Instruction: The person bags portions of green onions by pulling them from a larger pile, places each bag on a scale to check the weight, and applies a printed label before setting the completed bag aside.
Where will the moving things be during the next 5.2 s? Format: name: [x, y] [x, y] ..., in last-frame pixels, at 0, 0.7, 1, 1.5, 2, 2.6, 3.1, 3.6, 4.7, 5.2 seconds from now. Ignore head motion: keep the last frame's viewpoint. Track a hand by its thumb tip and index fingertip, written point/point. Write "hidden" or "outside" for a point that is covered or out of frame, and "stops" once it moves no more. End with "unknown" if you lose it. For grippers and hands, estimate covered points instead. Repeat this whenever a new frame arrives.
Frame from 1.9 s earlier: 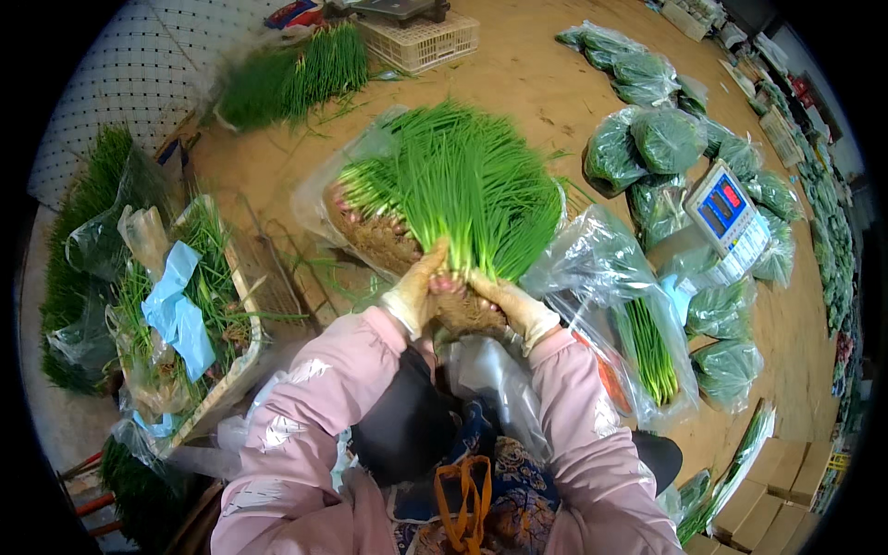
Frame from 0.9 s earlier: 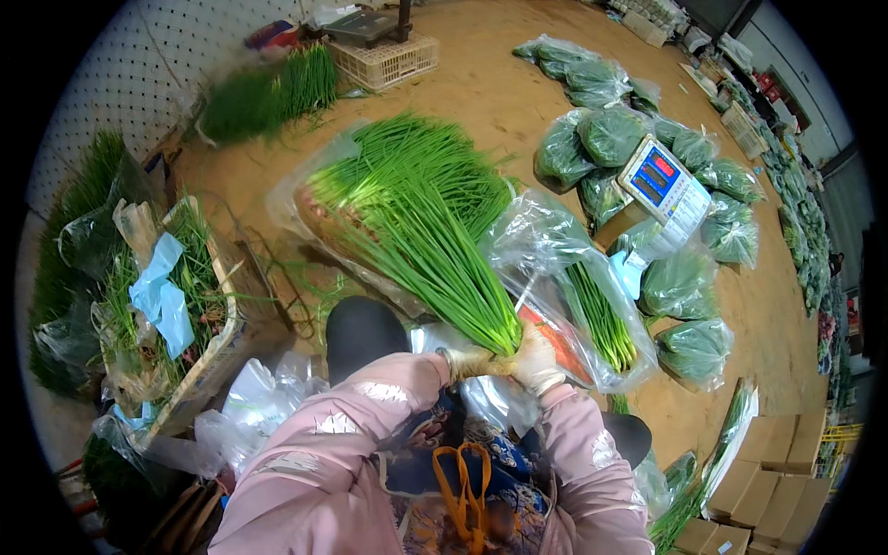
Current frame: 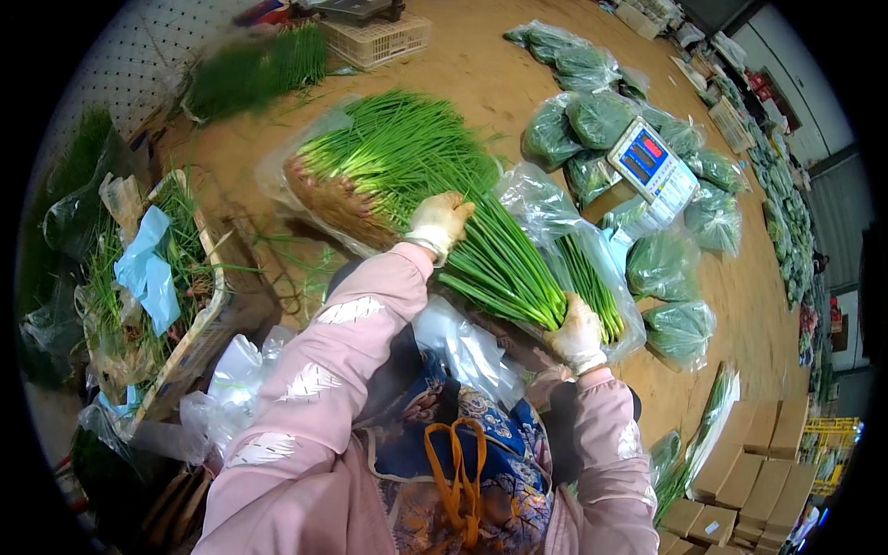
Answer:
clear plastic bag of green onions: [572, 257] [547, 275] [565, 256] [562, 245] [546, 255] [541, 236] [585, 268] [605, 310] [558, 291] [578, 283]
bunch of green onions: [499, 264] [617, 169] [524, 207] [567, 254] [575, 261] hidden hidden hidden hidden hidden
left hand: [474, 202]/[466, 216] [482, 245]/[459, 209] [481, 215]/[469, 196] [506, 159]/[490, 125] [503, 257]/[498, 187] [454, 102]/[446, 101] [617, 135]/[624, 149] [634, 338]/[623, 338] [559, 258]/[550, 268] [615, 277]/[618, 289]
right hand: [548, 330]/[564, 295] [650, 275]/[676, 238] [567, 277]/[597, 248] [599, 322]/[614, 300] [623, 313]/[636, 298] [678, 375]/[677, 377] [648, 345]/[648, 345] [657, 375]/[658, 371] [606, 351]/[604, 344] [619, 326]/[616, 306]

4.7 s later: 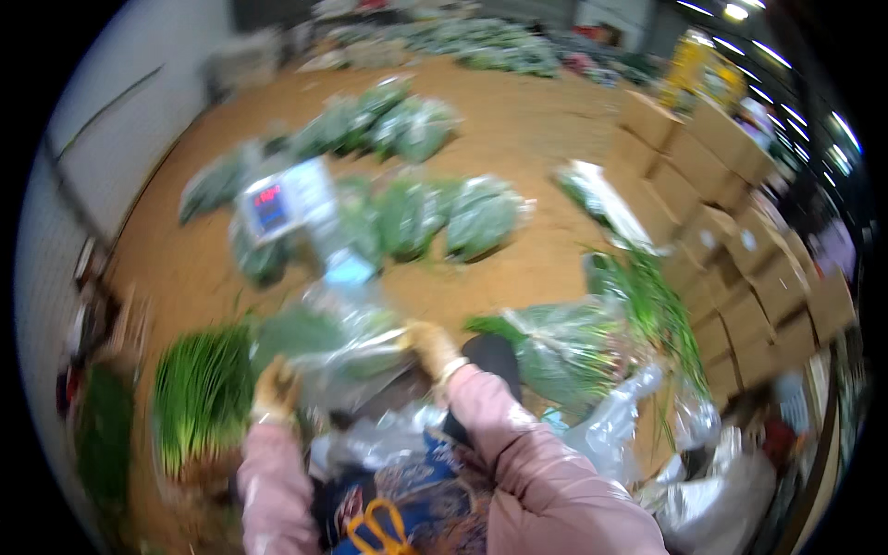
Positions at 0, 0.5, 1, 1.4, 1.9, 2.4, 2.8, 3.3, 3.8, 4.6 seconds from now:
clear plastic bag of green onions: [340, 350] [327, 337] [349, 344] [346, 346] [346, 346] [346, 346] [324, 350] [343, 350] [327, 370] [176, 275]
white printed label: hidden hidden hidden hidden [343, 260] [382, 209] [382, 265] [384, 328] [363, 316] hidden
left hand: [284, 352]/[287, 364] [289, 332]/[309, 329] [309, 296]/[315, 297] [317, 260]/[314, 255] [343, 272]/[348, 269] [327, 275]/[325, 266] [248, 340]/[235, 333] [275, 347]/[251, 338] [268, 419]/[267, 418] [157, 374]/[156, 357]
right hand: [402, 341]/[397, 338] [347, 340]/[334, 331] [385, 402]/[375, 405] [359, 255]/[369, 227] [349, 243]/[349, 228] [379, 215]/[379, 212] [357, 344]/[355, 312] [357, 378]/[362, 327] [364, 326]/[364, 319] [174, 159]/[174, 152]

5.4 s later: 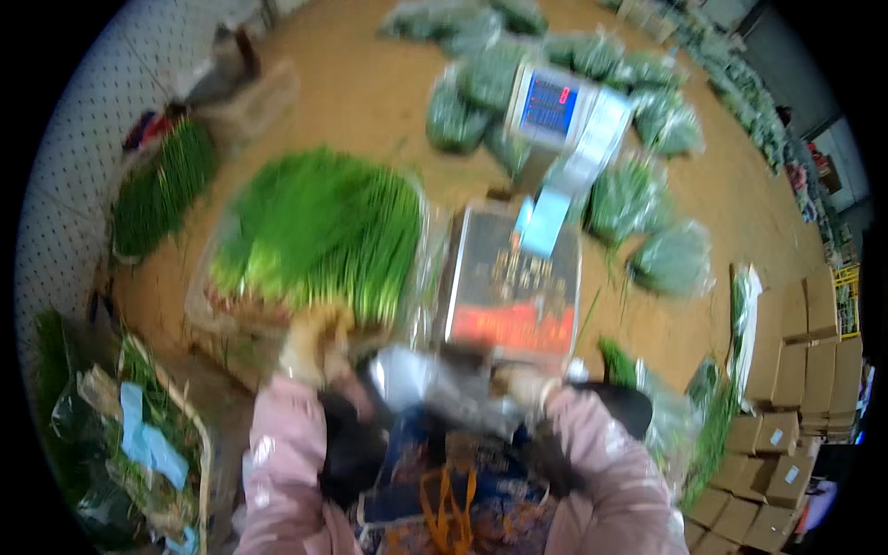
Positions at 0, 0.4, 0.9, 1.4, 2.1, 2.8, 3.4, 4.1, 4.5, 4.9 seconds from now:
clear plastic bag: hidden [457, 387] [456, 376] [456, 307] [383, 326] [425, 315] [505, 364] [501, 343] [533, 294] [514, 289]
left hand: [327, 301]/[341, 295] [318, 275]/[332, 266] [374, 318]/[381, 335] [401, 319]/[412, 305] [360, 367]/[357, 342] [470, 400]/[462, 373] [444, 423]/[445, 406] [462, 303]/[458, 248] [434, 221]/[433, 191] [408, 306]/[384, 243]
right hand: [502, 388]/[494, 382] [478, 369]/[483, 372] [470, 371]/[473, 368] [495, 382]/[490, 376] [499, 371]/[474, 364] [465, 386]/[465, 388] [504, 347]/[497, 338] [582, 316]/[584, 291] [643, 332]/[644, 307] [592, 309]/[619, 271]

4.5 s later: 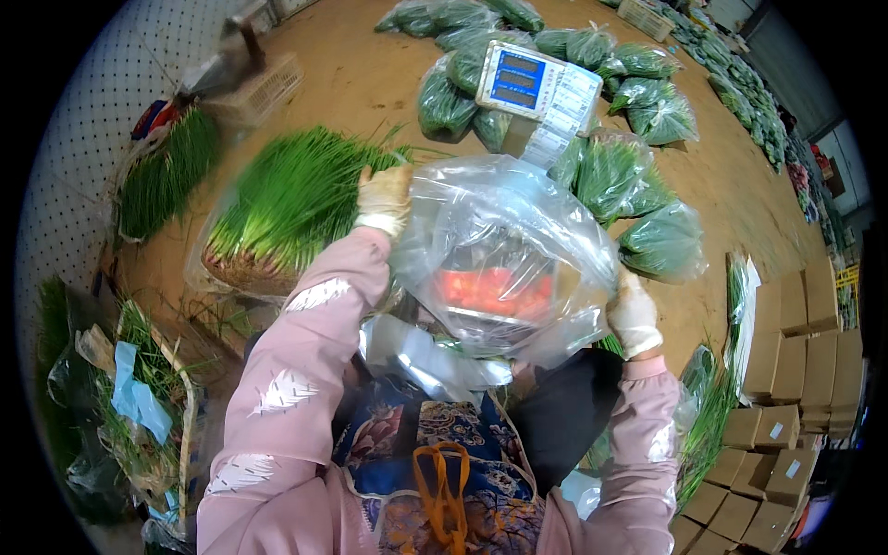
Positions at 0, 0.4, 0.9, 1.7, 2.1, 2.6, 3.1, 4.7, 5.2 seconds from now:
clear plastic bag: [502, 257] [487, 256] [487, 256] [487, 256] [487, 256] [487, 256] [503, 247] [458, 249] [458, 249]
bunch of green onions: hidden hidden hidden [346, 222] [341, 228] [364, 210] [343, 203] [465, 253] [465, 253]
left hand: [409, 189]/[409, 164] [384, 267]/[363, 207] [270, 242]/[248, 250] [314, 250]/[304, 243] [302, 248]/[281, 223] [359, 281]/[358, 278] [395, 216]/[404, 222] [316, 276]/[332, 274] [332, 285]/[334, 288]
right hand: [616, 295]/[616, 270] [553, 261]/[573, 219] [336, 275]/[337, 261] [339, 237]/[322, 256] [347, 240]/[333, 256] [368, 256]/[351, 258] [424, 289]/[422, 252] [325, 270]/[326, 263] [326, 254]/[335, 234]

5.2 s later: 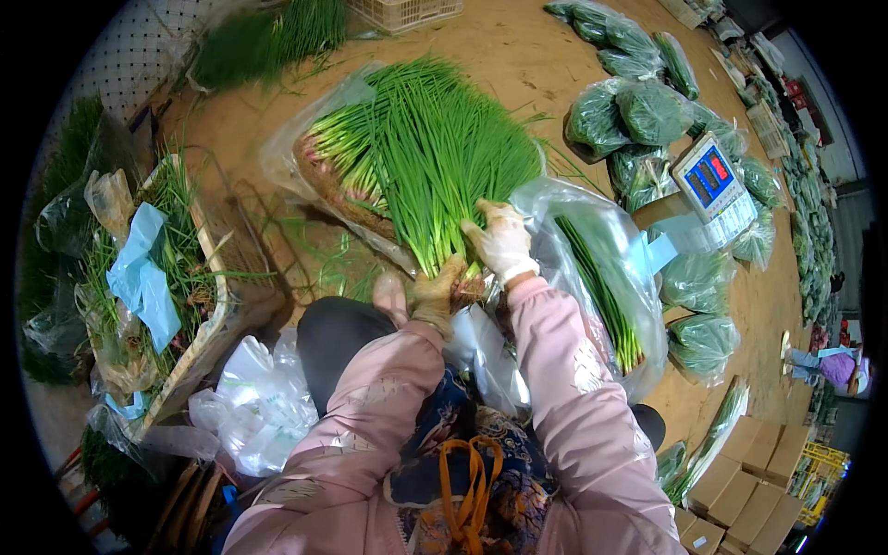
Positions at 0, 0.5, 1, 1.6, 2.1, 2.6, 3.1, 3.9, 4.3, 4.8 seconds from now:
bunch of green onions: [433, 201] [437, 201] [439, 205] [445, 190] [428, 190] [412, 189] [424, 180] [437, 172] [428, 182] [440, 177]
left hand: [458, 257]/[455, 260] [462, 256]/[463, 257] [465, 256]/[464, 257] [459, 255]/[455, 250] [440, 247]/[452, 250] [427, 244]/[430, 237] [419, 247]/[434, 243] [438, 240]/[465, 233] [469, 251]/[491, 239] [502, 298]/[525, 286]
right hand: [471, 224]/[487, 207] [471, 213]/[480, 215] [468, 207]/[479, 210] [395, 240]/[386, 238] [468, 218]/[457, 200] [437, 235]/[433, 216] [377, 257]/[372, 253] [460, 254]/[464, 214] [472, 286]/[482, 254] [487, 308]/[537, 226]

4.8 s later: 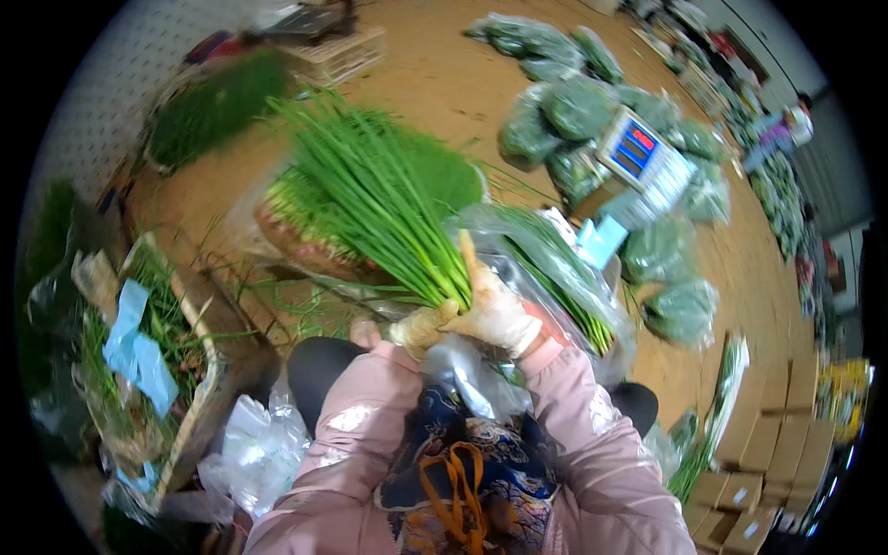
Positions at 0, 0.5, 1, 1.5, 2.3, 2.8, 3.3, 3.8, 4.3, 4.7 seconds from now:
clear plastic bag: [548, 284] [533, 288] [545, 258] [586, 274] [586, 274] [586, 274] [586, 274] [586, 274] [585, 280] [589, 288]
bunch of green onions: [382, 215] [367, 265] [515, 264] [591, 287] [591, 287] [591, 287] [591, 287] [591, 287] hidden hidden
small bunch of green onions: hidden hidden hidden hidden [403, 226] [462, 184] [487, 223] [410, 354] [577, 289] [577, 289]
left hand: [455, 308]/[477, 295] [451, 216]/[433, 204] [464, 162]/[466, 150] [438, 237]/[426, 188] [327, 190]/[328, 181] [433, 231]/[450, 245] [487, 327]/[493, 334] [532, 226]/[520, 200] [509, 219]/[487, 174] [518, 239]/[511, 177]
right hand: [446, 321]/[474, 239] [496, 326]/[517, 263] [600, 327]/[609, 298] [580, 302]/[590, 283] [399, 256]/[420, 251] [509, 236]/[460, 234] [491, 278]/[487, 267] [542, 315]/[528, 282] [637, 330]/[661, 305] [627, 356]/[631, 360]

